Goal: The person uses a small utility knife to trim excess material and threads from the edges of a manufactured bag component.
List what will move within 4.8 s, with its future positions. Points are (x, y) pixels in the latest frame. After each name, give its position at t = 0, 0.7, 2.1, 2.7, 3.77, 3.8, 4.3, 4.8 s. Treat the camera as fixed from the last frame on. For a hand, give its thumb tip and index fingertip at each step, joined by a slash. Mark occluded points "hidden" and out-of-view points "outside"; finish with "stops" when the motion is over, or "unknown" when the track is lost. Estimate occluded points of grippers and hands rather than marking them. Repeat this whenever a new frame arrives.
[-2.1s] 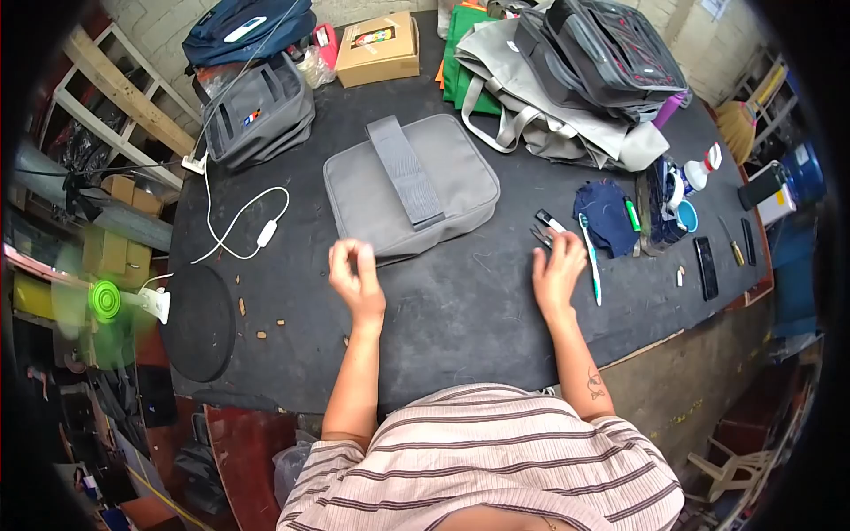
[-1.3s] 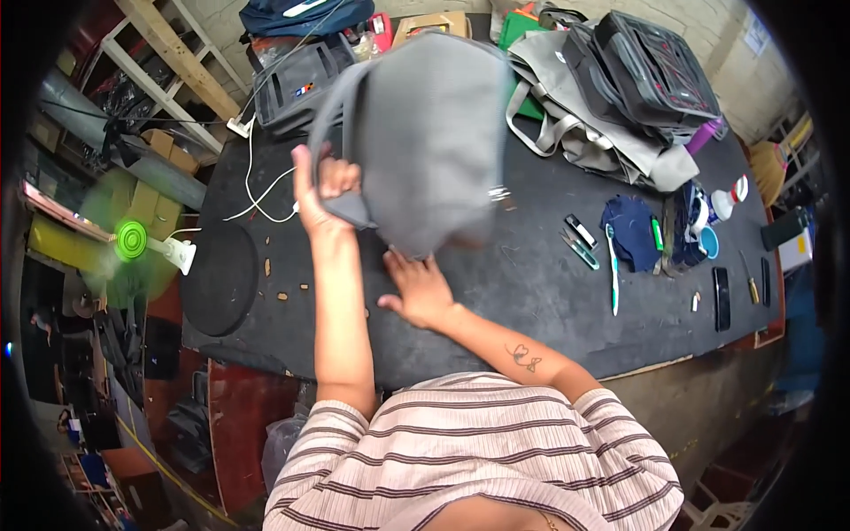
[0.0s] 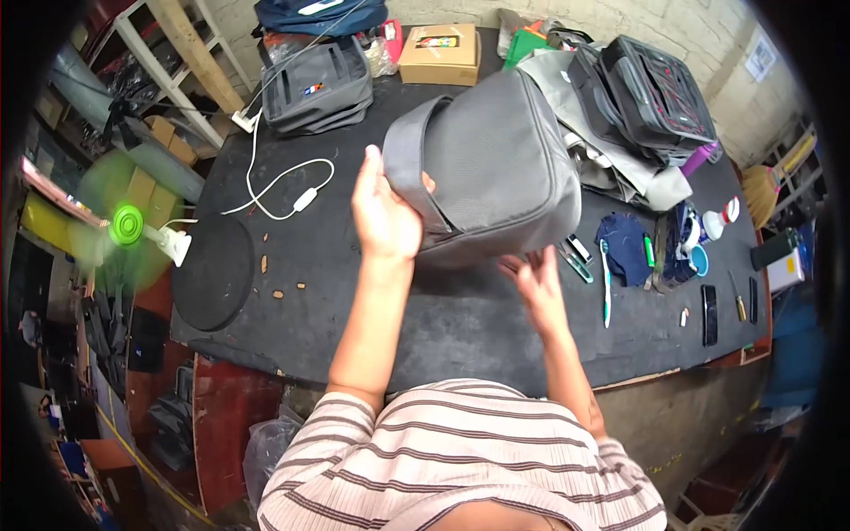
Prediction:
gray zip pouch with flag patches: (485, 173) (416, 222) (445, 238) (441, 241) (401, 193) (401, 189) (426, 171) (419, 184)
white and teal toothbrush: (606, 283) (610, 275) (508, 237) (488, 237) (591, 260) stops
left hand: (366, 148)/(397, 148) (410, 204)/(421, 188) (449, 219)/(456, 200) (407, 199)/(449, 192) (348, 169)/(364, 155) (345, 167)/(359, 154) (387, 209)/(384, 158) (372, 233)/(305, 150)
right hand: (520, 269)/(527, 233) (619, 298)/(627, 293) (511, 241)/(534, 220) (523, 233)/(522, 229) (528, 251)/(549, 213) (510, 256)/(530, 213) (424, 309)/(418, 252) (477, 301)/(481, 281)

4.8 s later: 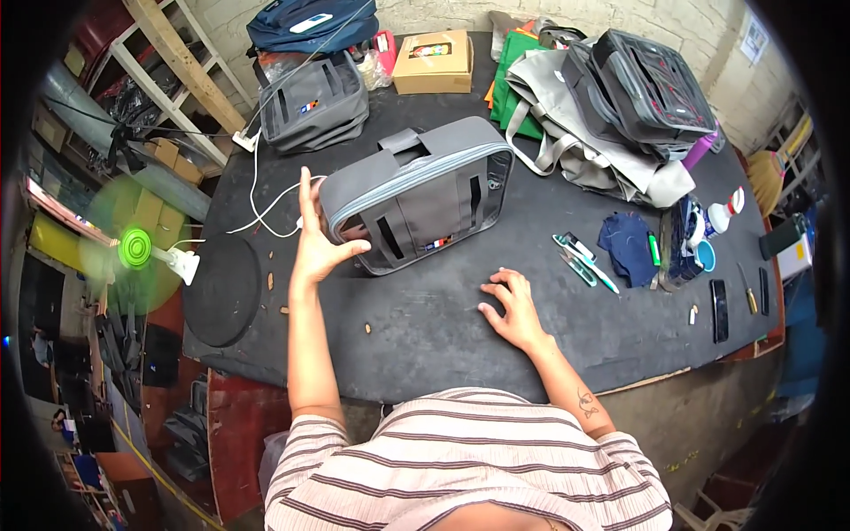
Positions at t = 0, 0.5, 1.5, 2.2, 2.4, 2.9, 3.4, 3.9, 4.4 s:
gray zip pouch with flag patches: (417, 196) (326, 235) (308, 273) stops
gray pouch with plain clear front: (651, 84) (651, 84) (570, 90) (498, 239) (507, 222) stops
small green thread snips: (578, 268) (578, 268) (578, 268) (585, 281) (586, 284) (588, 282) (571, 280) (564, 284) (549, 287)
left hand: (372, 248)/(303, 169) (246, 259)/(257, 248) (384, 266)/(372, 245) (479, 271)/(473, 241) (505, 251)/(503, 230) (544, 259)/(543, 260) (538, 258)/(536, 259) (529, 253)/(529, 254) (502, 274)/(500, 273)
right hand: (482, 310)/(485, 289) (505, 306)/(509, 296) (652, 116)/(639, 88) (577, 288)/(591, 271) (591, 297)/(601, 293) (582, 291)/(594, 275) (571, 287)/(579, 280) (559, 289)/(566, 283) (547, 294)/(554, 287)

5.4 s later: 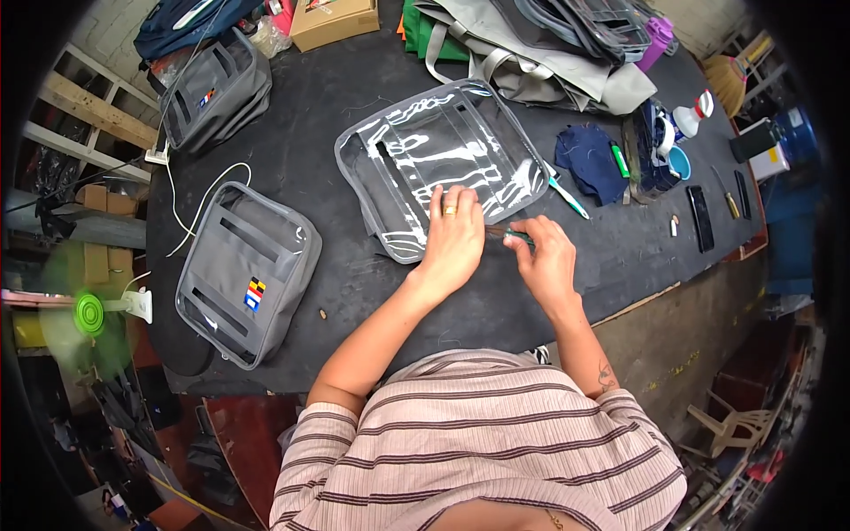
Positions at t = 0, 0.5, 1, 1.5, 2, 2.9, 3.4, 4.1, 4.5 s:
small green thread snips: (509, 235) (510, 233) (503, 230) (531, 218) (498, 206) (459, 249) (457, 247) (450, 243) (442, 241)
left hand: (473, 222)/(477, 206) (475, 224)/(476, 215) (465, 223)/(470, 215) (464, 218)/(465, 211) (417, 212)/(420, 211) (411, 228)/(414, 227) (416, 235)/(420, 230) (408, 227)/(412, 225) (409, 233)/(407, 231)
right hand: (511, 239)/(518, 231) (511, 239)/(518, 231) (505, 236)/(511, 226) (524, 218)/(530, 213) (485, 215)/(491, 229) (465, 256)/(477, 241) (463, 249)/(478, 245) (458, 248)/(475, 245) (451, 245)/(467, 241)

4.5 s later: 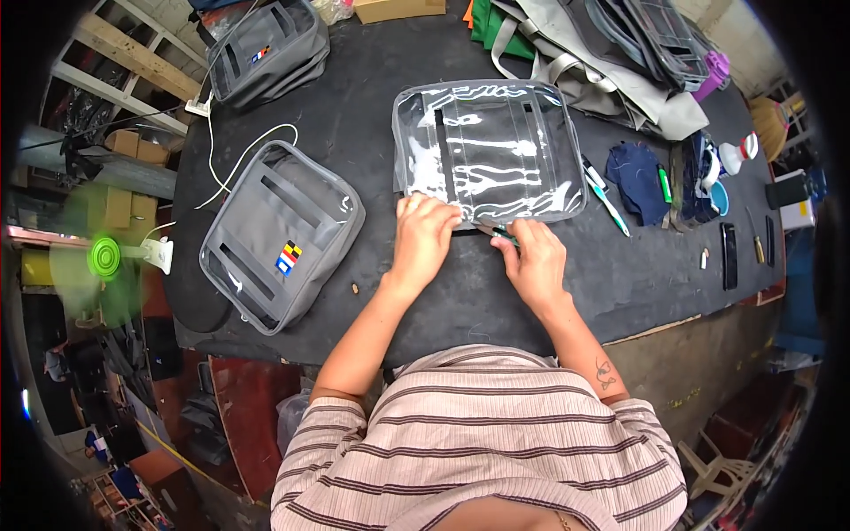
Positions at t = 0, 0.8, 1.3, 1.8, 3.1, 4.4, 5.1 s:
small green thread snips: (497, 231) (514, 222) (507, 218) (510, 224) (506, 224) (514, 219) (504, 221)
left hand: (457, 219)/(455, 216) (459, 210)/(465, 206) (463, 209)/(469, 206) (477, 207)/(481, 208) (470, 211)/(477, 208) (473, 206)/(484, 200) (476, 213)/(475, 211)
right hand: (497, 237)/(514, 236) (510, 225)/(524, 218) (509, 226)/(521, 224) (511, 230)/(524, 229) (507, 230)/(522, 230) (523, 230)/(530, 220) (508, 229)/(516, 226)

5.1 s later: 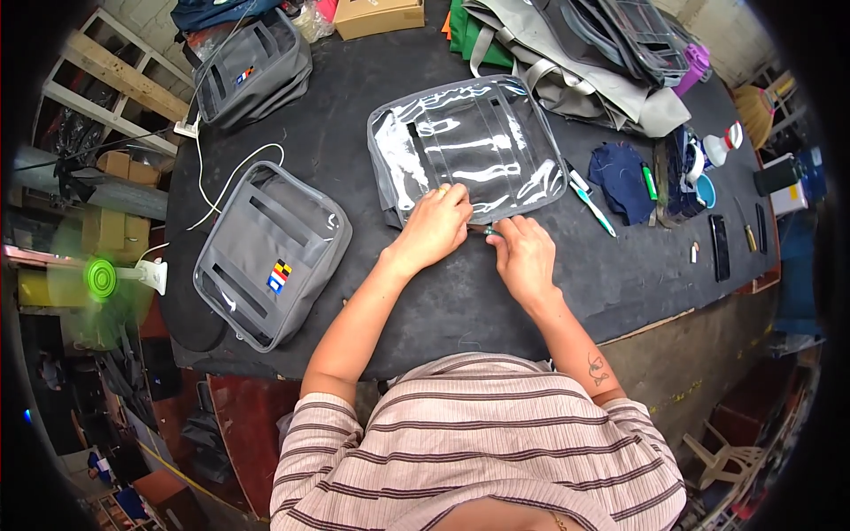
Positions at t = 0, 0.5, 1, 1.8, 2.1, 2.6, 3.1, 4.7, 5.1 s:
gray pouch with plain clear front: (466, 150) (467, 157) (468, 158) (489, 241) (488, 251) (495, 247) stops
small green thread snips: (489, 230) (578, 196) (498, 240) (520, 140) (488, 126) (497, 161) (482, 160) (499, 154) (496, 159)
left hand: (461, 223)/(460, 221) (517, 300)/(491, 293) (410, 241)/(404, 216) (460, 142)/(467, 131) (461, 157)/(465, 148) (459, 150)/(458, 154) (453, 153)/(457, 158) (451, 148)/(457, 148) (455, 155)/(458, 154)
right hand: (492, 237)/(500, 234) (569, 209)/(567, 214) (508, 237)/(503, 223) (510, 146)/(515, 126) (480, 138)/(483, 122) (492, 162)/(503, 142) (482, 169)/(485, 161) (492, 153)/(500, 139) (490, 161)/(499, 146)

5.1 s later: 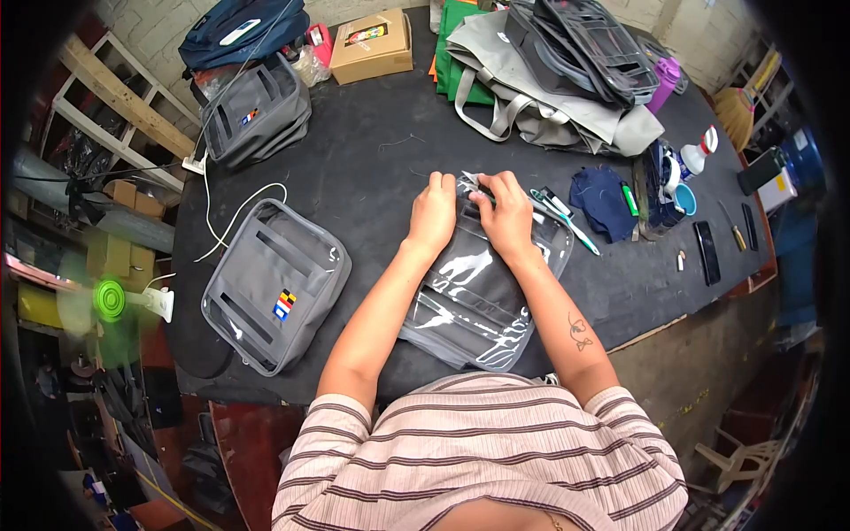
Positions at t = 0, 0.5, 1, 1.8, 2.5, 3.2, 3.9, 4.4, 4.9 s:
gray pouch with plain clear front: (483, 273) (483, 273) (482, 274) (483, 270) (480, 268) (456, 217) (456, 218) (455, 217) (495, 155)
small green thread snips: (481, 192) (463, 195) (461, 197) (502, 201) (459, 194) (562, 221) (553, 247) (520, 242) (557, 183)
left hand: (444, 192)/(446, 190) (438, 192)/(444, 189) (438, 190)/(444, 187) (439, 181)/(437, 184) (439, 196)/(441, 171) (397, 130)/(394, 113) (484, 261)/(475, 263) (480, 250)/(479, 242) (483, 247)/(482, 211)
right hand: (476, 194)/(483, 180) (467, 203)/(471, 197) (466, 202)/(470, 199) (489, 206)/(500, 188) (466, 201)/(468, 187) (548, 223)/(552, 223) (537, 254)/(540, 249) (535, 244)/(521, 224) (538, 169)/(544, 184)

